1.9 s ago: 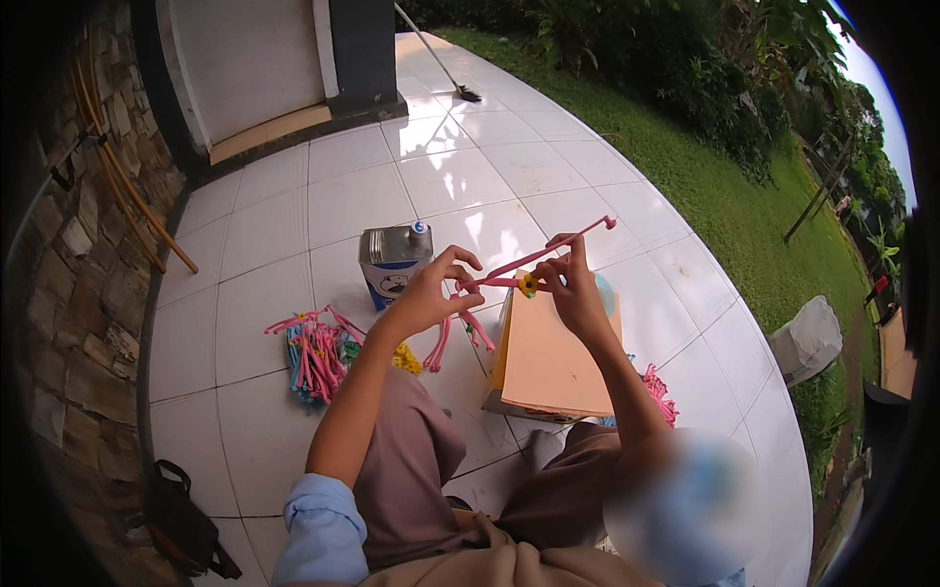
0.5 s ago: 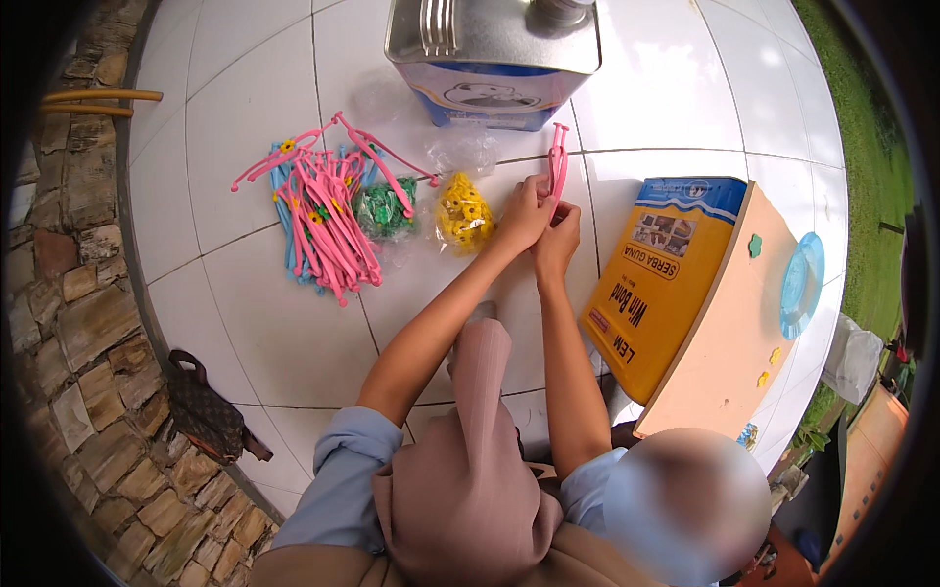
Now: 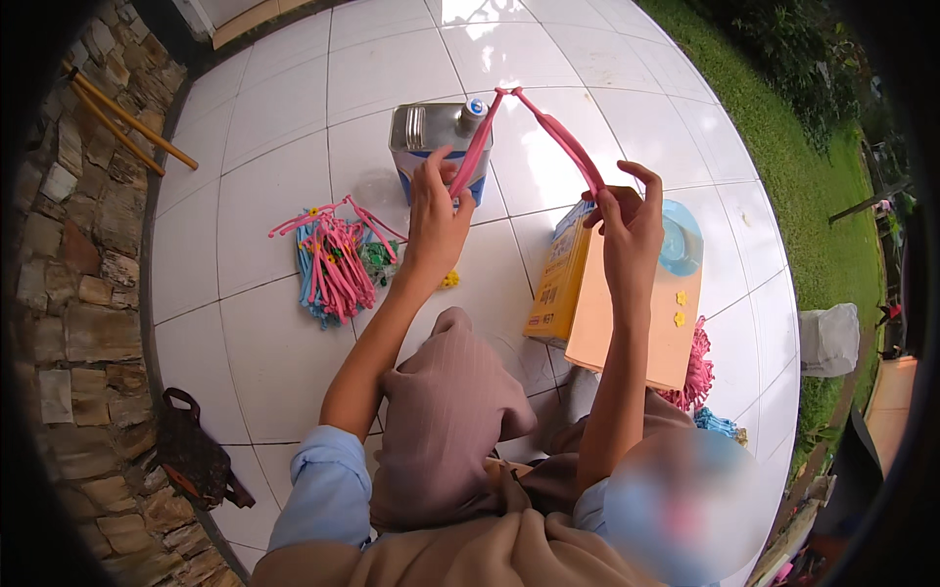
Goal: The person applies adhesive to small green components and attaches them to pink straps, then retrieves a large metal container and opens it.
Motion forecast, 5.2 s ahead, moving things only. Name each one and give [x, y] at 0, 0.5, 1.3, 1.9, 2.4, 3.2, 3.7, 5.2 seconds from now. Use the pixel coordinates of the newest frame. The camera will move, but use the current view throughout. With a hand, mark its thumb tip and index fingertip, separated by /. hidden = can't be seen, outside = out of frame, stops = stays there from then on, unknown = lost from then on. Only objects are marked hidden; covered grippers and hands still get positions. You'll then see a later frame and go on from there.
pink sandal straps: [511, 125] [631, 213] [644, 275] [652, 260] [653, 284] [541, 232] [590, 240] [631, 307]
small green flower ornament: [616, 213] [616, 213] [616, 213] [616, 213] [616, 213] [602, 219] [684, 256] [684, 298]
left hand: [480, 189]/[464, 157] [620, 219]/[608, 206] [625, 282]/[638, 262] [643, 256]/[634, 288] [633, 276]/[609, 305] [560, 204]/[550, 231] [607, 214]/[587, 250] [652, 293]/[637, 317]
right hand: [599, 193]/[609, 172] [738, 257]/[765, 213] [738, 289]/[770, 247] [693, 278]/[707, 224] [744, 270]/[778, 234] [607, 226]/[601, 208] [679, 254]/[679, 230] [667, 291]/[703, 271]

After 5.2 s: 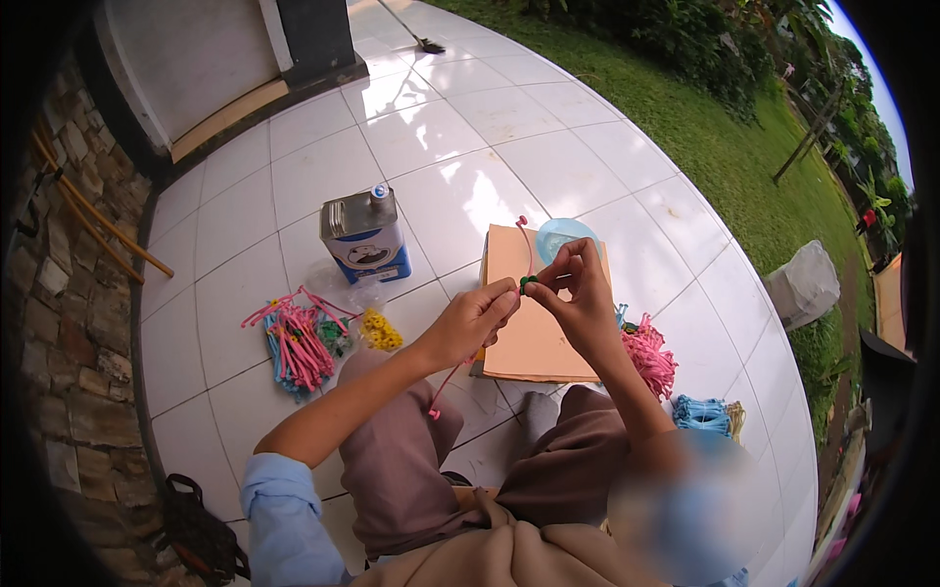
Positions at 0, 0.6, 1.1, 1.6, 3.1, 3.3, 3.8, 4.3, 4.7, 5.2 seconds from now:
pink sandal straps: [499, 308] [475, 336] [444, 269] [467, 306] [519, 313] [516, 308] [526, 298] stops
small green flower ornament: [526, 283] [500, 326] hidden hidden hidden hidden hidden hidden hidden hidden
small yellow flower ornament: [593, 317] [593, 317] [593, 317] [593, 317] [586, 316] [591, 300] [588, 277] [562, 291] stops
left hand: [512, 292]/[510, 316] [478, 339]/[488, 340] [433, 220]/[439, 216] [465, 311]/[480, 275] [533, 315]/[512, 317] [529, 306]/[510, 310] [539, 301]/[515, 309] [543, 304]/[519, 313] [542, 305]/[519, 314] [543, 308]/[518, 321]
right hand: [528, 287]/[557, 261] [500, 328]/[501, 304] [470, 314]/[488, 273] [498, 310]/[489, 294] [586, 320]/[594, 308] [600, 302]/[602, 297] [597, 283]/[603, 270] [573, 294]/[579, 284] [569, 288]/[581, 282] [564, 294]/[572, 260]

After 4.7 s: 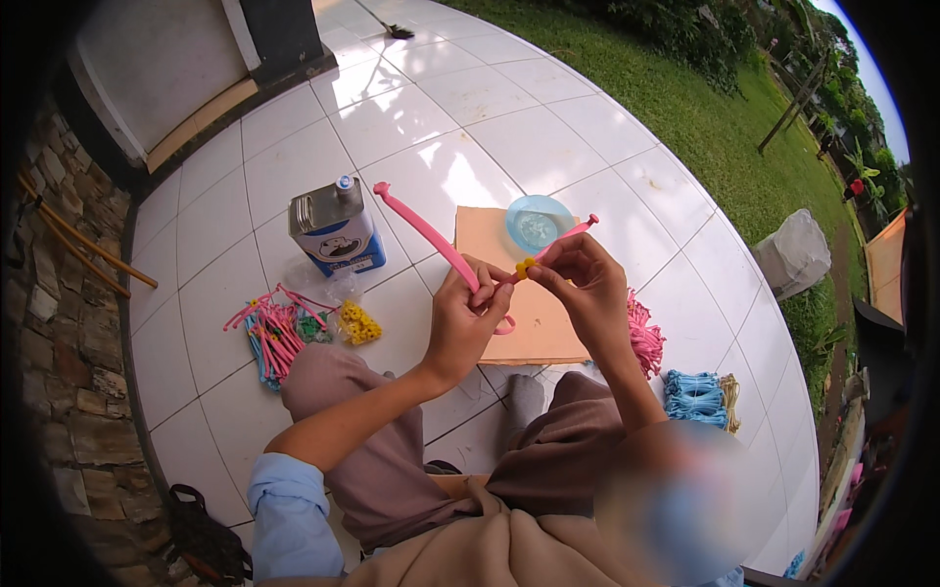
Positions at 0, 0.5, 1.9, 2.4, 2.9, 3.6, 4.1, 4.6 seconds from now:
pink sandal straps: [489, 286] [488, 290] [438, 262] [257, 268] [273, 332] [290, 335] hidden hidden
small yellow flower ornament: [524, 269] [525, 272] [480, 250] [261, 278] [274, 336] hidden hidden hidden
left hand: [508, 287]/[482, 299] [508, 291]/[481, 307] [464, 262]/[436, 262] [215, 266]/[200, 248] [257, 307]/[257, 303] [282, 322]/[267, 306] [433, 252]/[438, 239] [326, 218]/[301, 207]
right hand: [534, 269]/[547, 261] [529, 275]/[535, 238] [484, 256]/[488, 258] [305, 269]/[302, 266] [284, 346]/[279, 322] [320, 343]/[308, 323] [458, 290]/[452, 277] [341, 207]/[341, 177]

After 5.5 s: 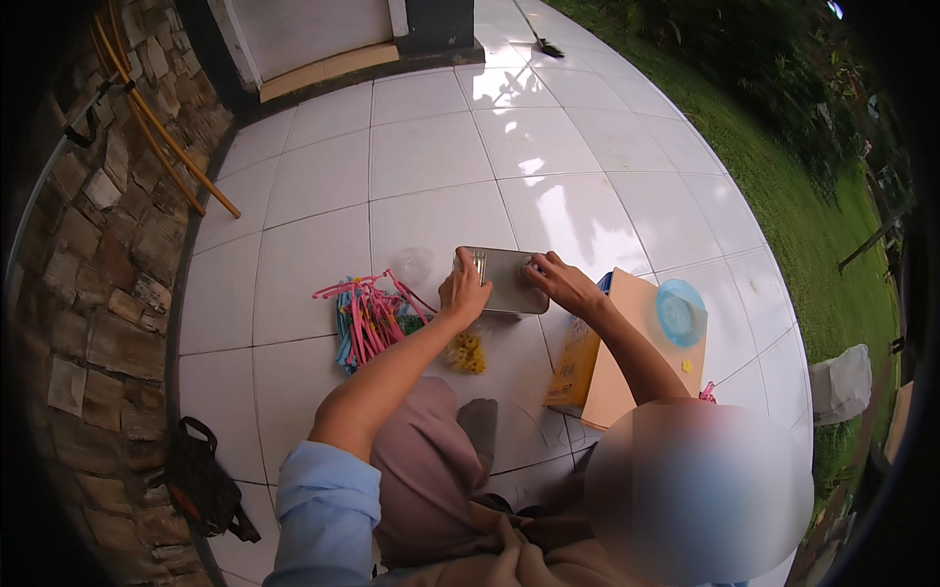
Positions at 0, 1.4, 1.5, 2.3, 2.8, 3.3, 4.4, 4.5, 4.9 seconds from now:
blue and silver metal glue can: [499, 283] [532, 296] [541, 292] [556, 219] [624, 205] [673, 252] [655, 228] [656, 220] [674, 205]
left hand: [485, 279]/[467, 255] [525, 268]/[505, 241] [534, 264]/[514, 238] [505, 116]/[458, 100] [515, 243]/[555, 238] [556, 240]/[562, 236] [618, 197]/[584, 158] [624, 183]/[589, 143] [650, 161]/[620, 115]
right hand: [544, 283]/[531, 267] [563, 324]/[593, 267] [550, 319]/[586, 252] [563, 219]/[660, 163] [681, 225]/[764, 201] [725, 302]/[752, 290] [669, 287]/[680, 293] [665, 276]/[677, 285] [678, 259]/[683, 275]

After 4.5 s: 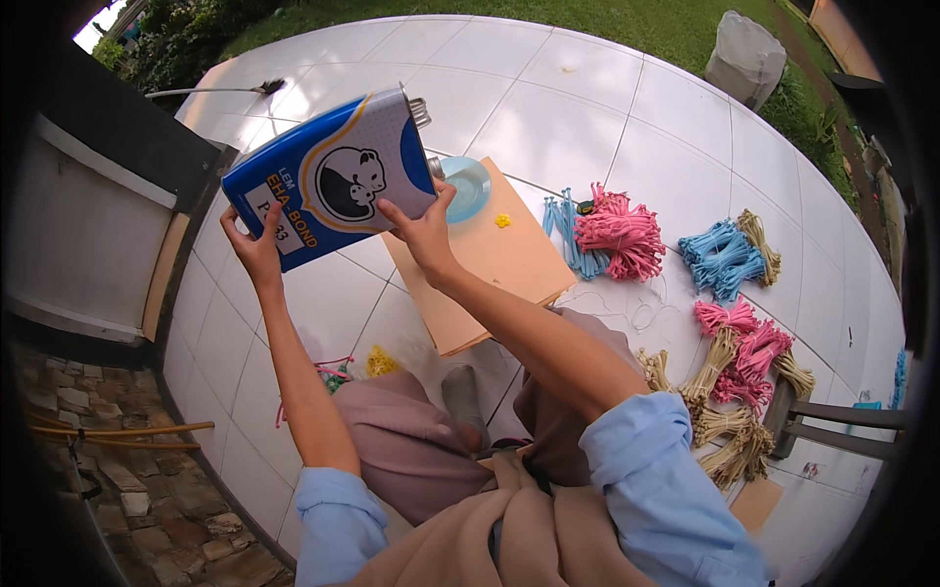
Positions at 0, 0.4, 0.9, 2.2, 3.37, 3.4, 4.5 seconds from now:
blue and silver metal glue can: [332, 179] [331, 154] [333, 171] [344, 192] [287, 240] [291, 239] [354, 291]
left hand: [276, 200]/[245, 202] [272, 166]/[238, 163] [275, 182]/[244, 178] [285, 218]/[267, 229] [284, 286]/[305, 252] [286, 285]/[311, 255] [326, 292]/[318, 293]
right hand: [381, 201]/[423, 181] [375, 180]/[420, 168] [372, 199]/[416, 188] [379, 207]/[426, 181] [288, 269]/[307, 171] [286, 266]/[309, 172] [372, 317]/[376, 252]

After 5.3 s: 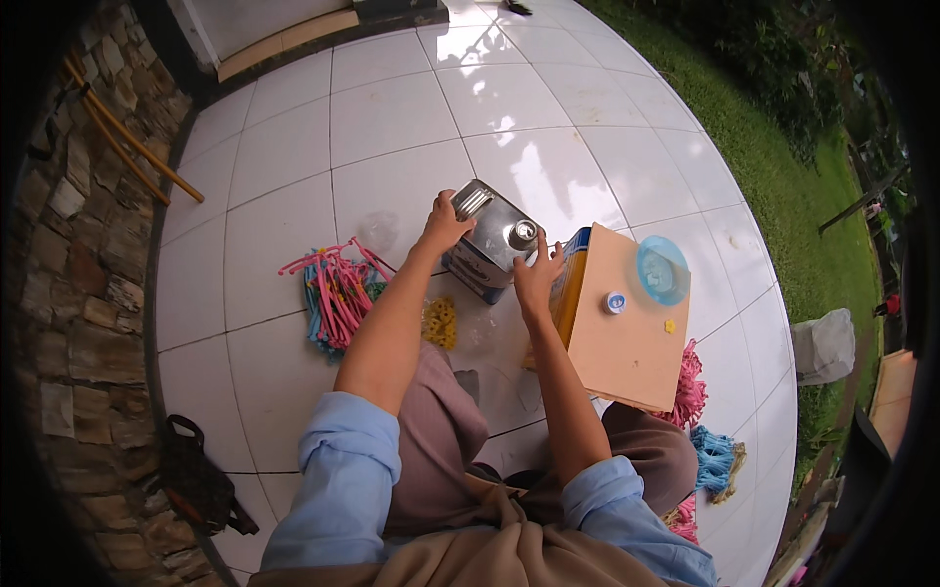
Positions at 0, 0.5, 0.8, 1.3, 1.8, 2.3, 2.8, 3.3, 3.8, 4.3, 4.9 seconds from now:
small blue and white cap: [614, 302] [614, 302] [614, 302] [614, 302] [614, 302] [614, 302] [614, 302] [599, 246] [522, 222] [525, 220] [525, 229]
right hand: [517, 263]/[540, 231] [554, 252]/[536, 229] [555, 251]/[536, 233] [562, 258]/[546, 231] [677, 274]/[675, 251] [639, 306]/[656, 283] [671, 306]/[685, 282] [625, 279]/[640, 248] [525, 226]/[547, 207] [521, 227]/[545, 213] [521, 232]/[551, 221]

